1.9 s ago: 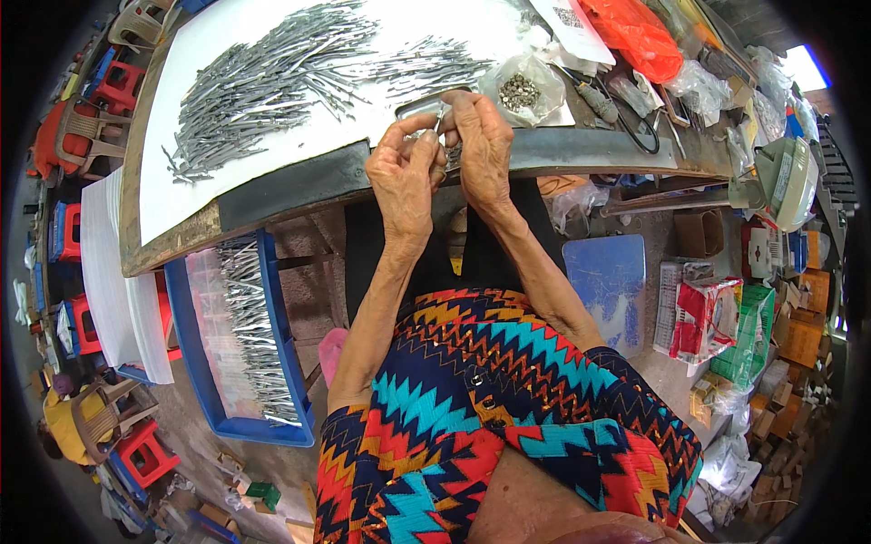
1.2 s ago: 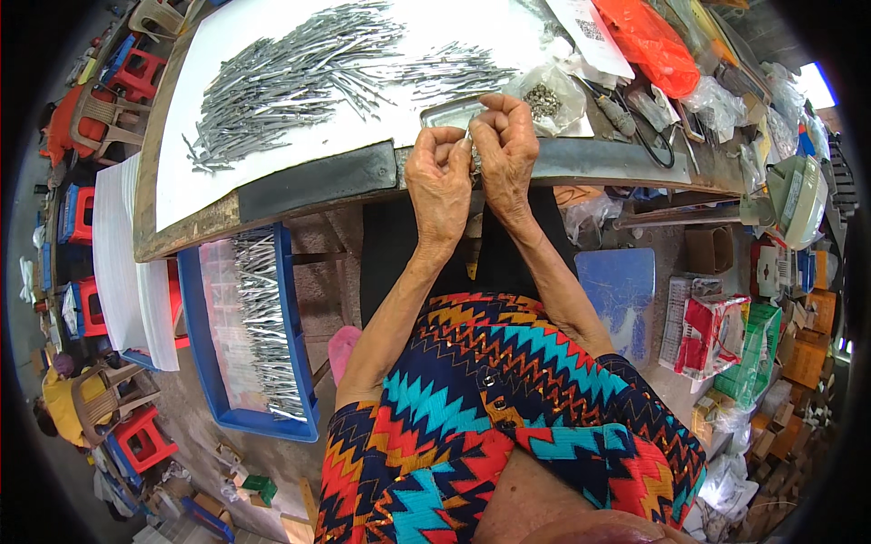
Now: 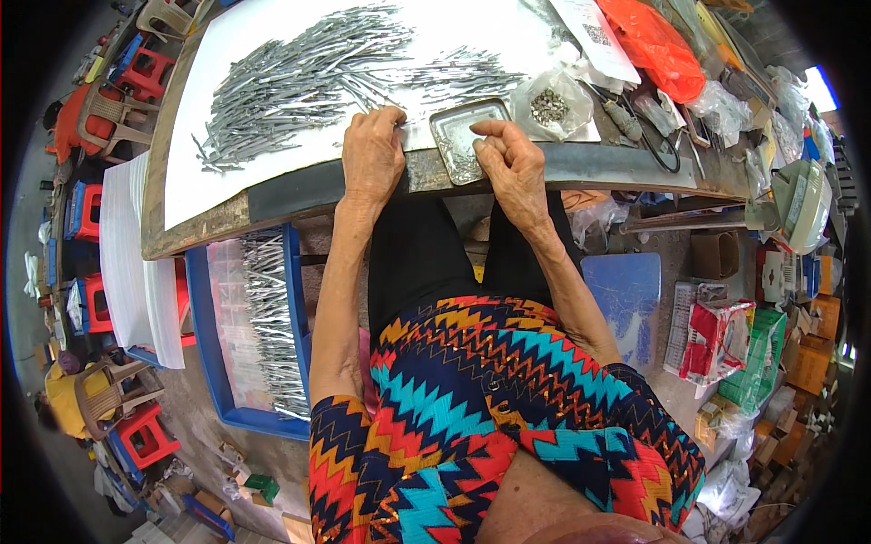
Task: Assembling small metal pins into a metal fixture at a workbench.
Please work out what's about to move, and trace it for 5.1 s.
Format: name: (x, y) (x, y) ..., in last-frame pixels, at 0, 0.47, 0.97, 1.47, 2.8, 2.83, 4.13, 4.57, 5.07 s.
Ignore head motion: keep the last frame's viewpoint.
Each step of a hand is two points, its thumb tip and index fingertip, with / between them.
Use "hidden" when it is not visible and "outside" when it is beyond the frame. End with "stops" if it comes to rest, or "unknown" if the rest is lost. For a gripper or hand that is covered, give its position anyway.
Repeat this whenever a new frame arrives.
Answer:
thin silver metal rod: (404, 129) (370, 138) stops
thin silver metal rod: hidden hidden hidden (348, 54) (424, 135) (424, 135) (464, 147) (463, 158) (466, 141)
left hand: (396, 131)/(400, 118) (366, 80)/(373, 72) (367, 74)/(371, 68) (368, 43)/(367, 37) (425, 145)/(425, 135) (425, 145)/(425, 134) (464, 144)/(467, 133) (469, 144)/(472, 137) (471, 145)/(474, 135)
right hand: (480, 146)/(478, 134) (482, 156)/(480, 143) (480, 154)/(479, 145) (497, 150)/(495, 138) (474, 148)/(472, 140) (474, 149)/(472, 140) (479, 125)/(478, 124) stops

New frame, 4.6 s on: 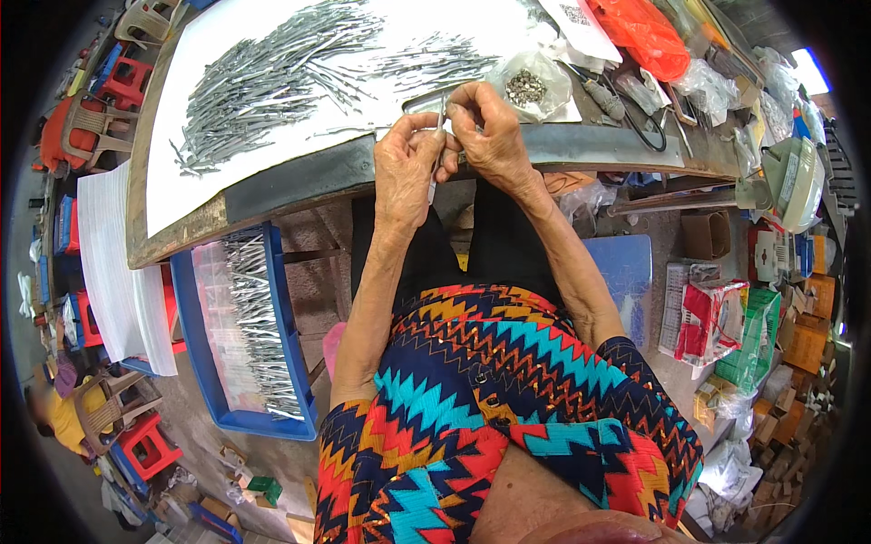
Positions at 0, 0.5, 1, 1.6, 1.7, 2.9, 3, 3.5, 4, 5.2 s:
thin silver metal rod: (437, 144) (439, 126) (448, 129) (435, 124) (433, 125) (439, 125) stops
right hand: (454, 113)/(455, 114) (453, 113)/(456, 109) (462, 92)/(457, 102) (510, 90)/(507, 92) (536, 87)/(535, 86) (527, 95)/(526, 89) (526, 95)/(525, 89) (531, 94)/(537, 84) (498, 102)/(493, 92) (461, 114)/(459, 87)

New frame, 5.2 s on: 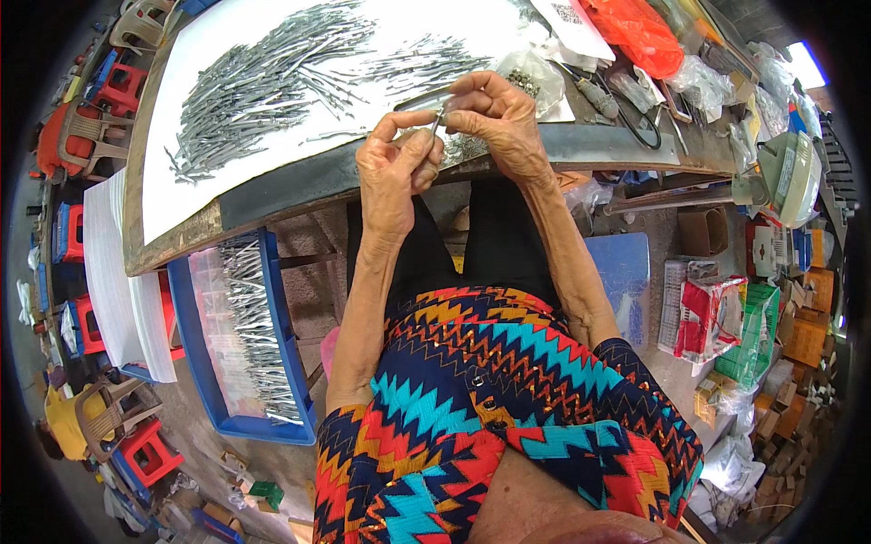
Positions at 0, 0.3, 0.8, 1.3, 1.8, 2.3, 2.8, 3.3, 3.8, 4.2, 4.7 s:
thin silver metal rod: (434, 131) (429, 123) (433, 124) (436, 123) (440, 128) (439, 134) (429, 127) (442, 128) (462, 138) stops
left hand: (429, 130)/(434, 119) (429, 126)/(432, 114) (429, 123)/(433, 113) (434, 123)/(436, 114) (437, 129)/(439, 115) (434, 130)/(438, 117) (428, 130)/(430, 116) (442, 135)/(438, 128) (461, 137)/(461, 135) stops
right hand: (451, 117)/(449, 89) (441, 112)/(442, 86) (443, 109)/(442, 91) (445, 111)/(447, 95) (456, 99)/(452, 93) (454, 100)/(445, 96) (451, 107)/(451, 95) (453, 120)/(460, 98) (473, 111)/(469, 96) (470, 121)/(467, 103) (473, 120)/(469, 102)

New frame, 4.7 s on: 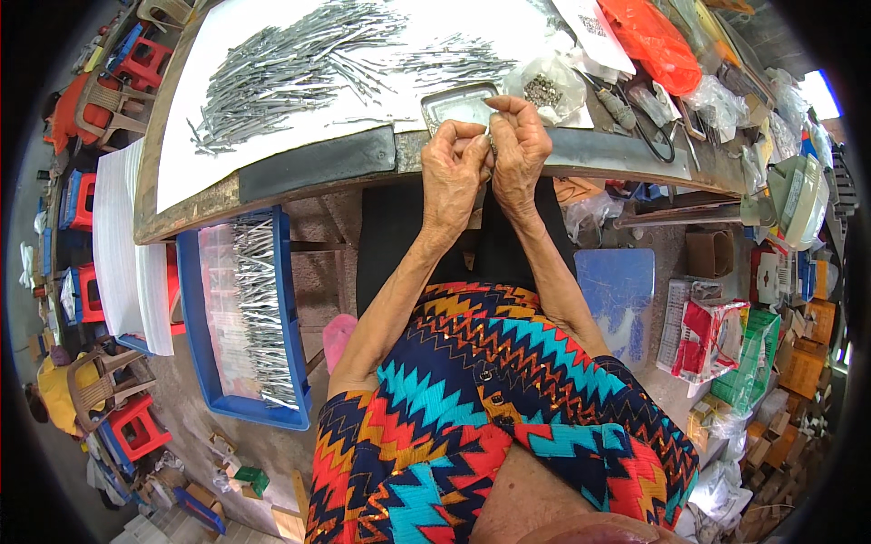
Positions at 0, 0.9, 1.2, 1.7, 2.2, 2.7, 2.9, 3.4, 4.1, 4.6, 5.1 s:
thin silver metal rod: (486, 136) (401, 120) (396, 122) hidden hidden hidden hidden hidden hidden hidden hidden
thin silver metal rod: hidden hidden hidden hidden hidden (374, 77) (384, 66) (402, 83) (443, 138) (454, 149) (453, 143)
left hand: (484, 136)/(486, 134) (388, 112)/(397, 103) (381, 116)/(387, 108) (344, 99)/(355, 81) (366, 87)/(374, 68) (372, 79)/(375, 70) (379, 68)/(382, 59) (408, 86)/(404, 76) (444, 150)/(447, 140) (456, 162)/(457, 153) (456, 153)/(457, 146)
right hand: (497, 117)/(494, 101) (479, 134)/(480, 115) (479, 137)/(479, 118) (486, 131)/(486, 113) (483, 135)/(482, 118) (497, 131)/(495, 118) (490, 130)/(486, 121) (476, 125)/(482, 122) (478, 130)/(480, 118) (479, 132)/(479, 119) (480, 110)/(478, 101)

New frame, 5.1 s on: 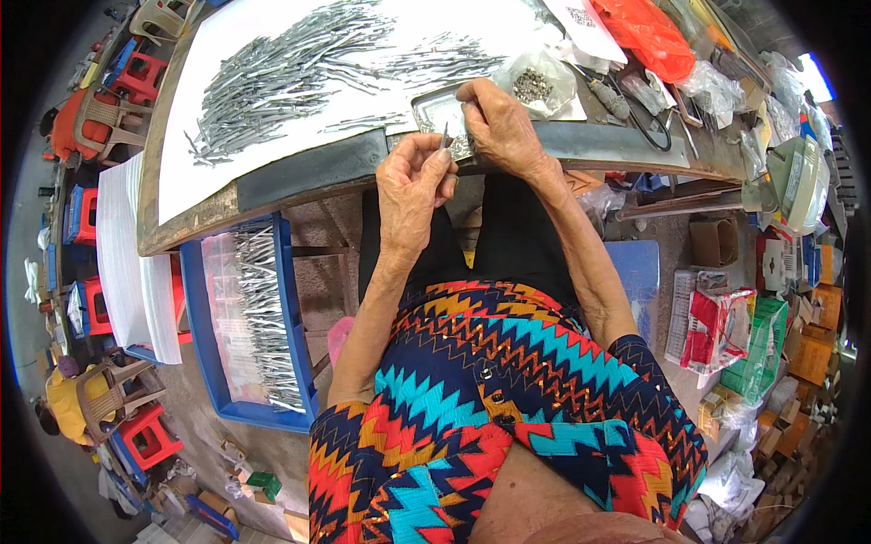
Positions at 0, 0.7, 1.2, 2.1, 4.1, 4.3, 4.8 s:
thin silver metal rod: (444, 141) (441, 127) (448, 125) stops
left hand: (447, 152)/(448, 145) (447, 137)/(448, 130) (452, 135)/(453, 131) (462, 129)/(458, 124) (450, 139)/(452, 126) (450, 135)/(449, 121) (452, 131)/(453, 118)
right hand: (471, 107)/(469, 99) (477, 110)/(465, 102) (466, 118)/(462, 103) (466, 113)/(469, 95) (520, 87)/(528, 86) (530, 83)/(534, 83) (467, 116)/(467, 104)

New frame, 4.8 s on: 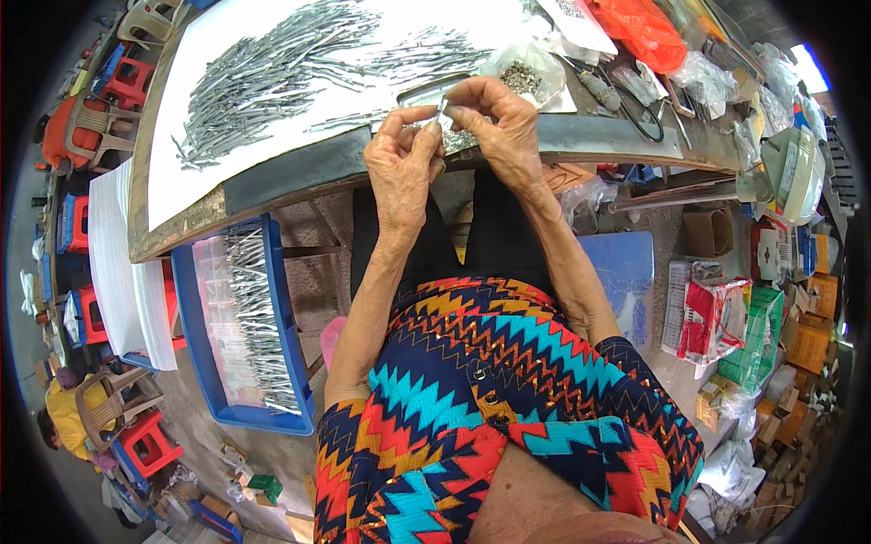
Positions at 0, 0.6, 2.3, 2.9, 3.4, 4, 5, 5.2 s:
right hand: (454, 111)/(453, 98) (445, 117)/(449, 104) (444, 104)/(442, 97) (443, 93)/(435, 92) (441, 98)/(437, 95) (455, 102)/(448, 88) stops

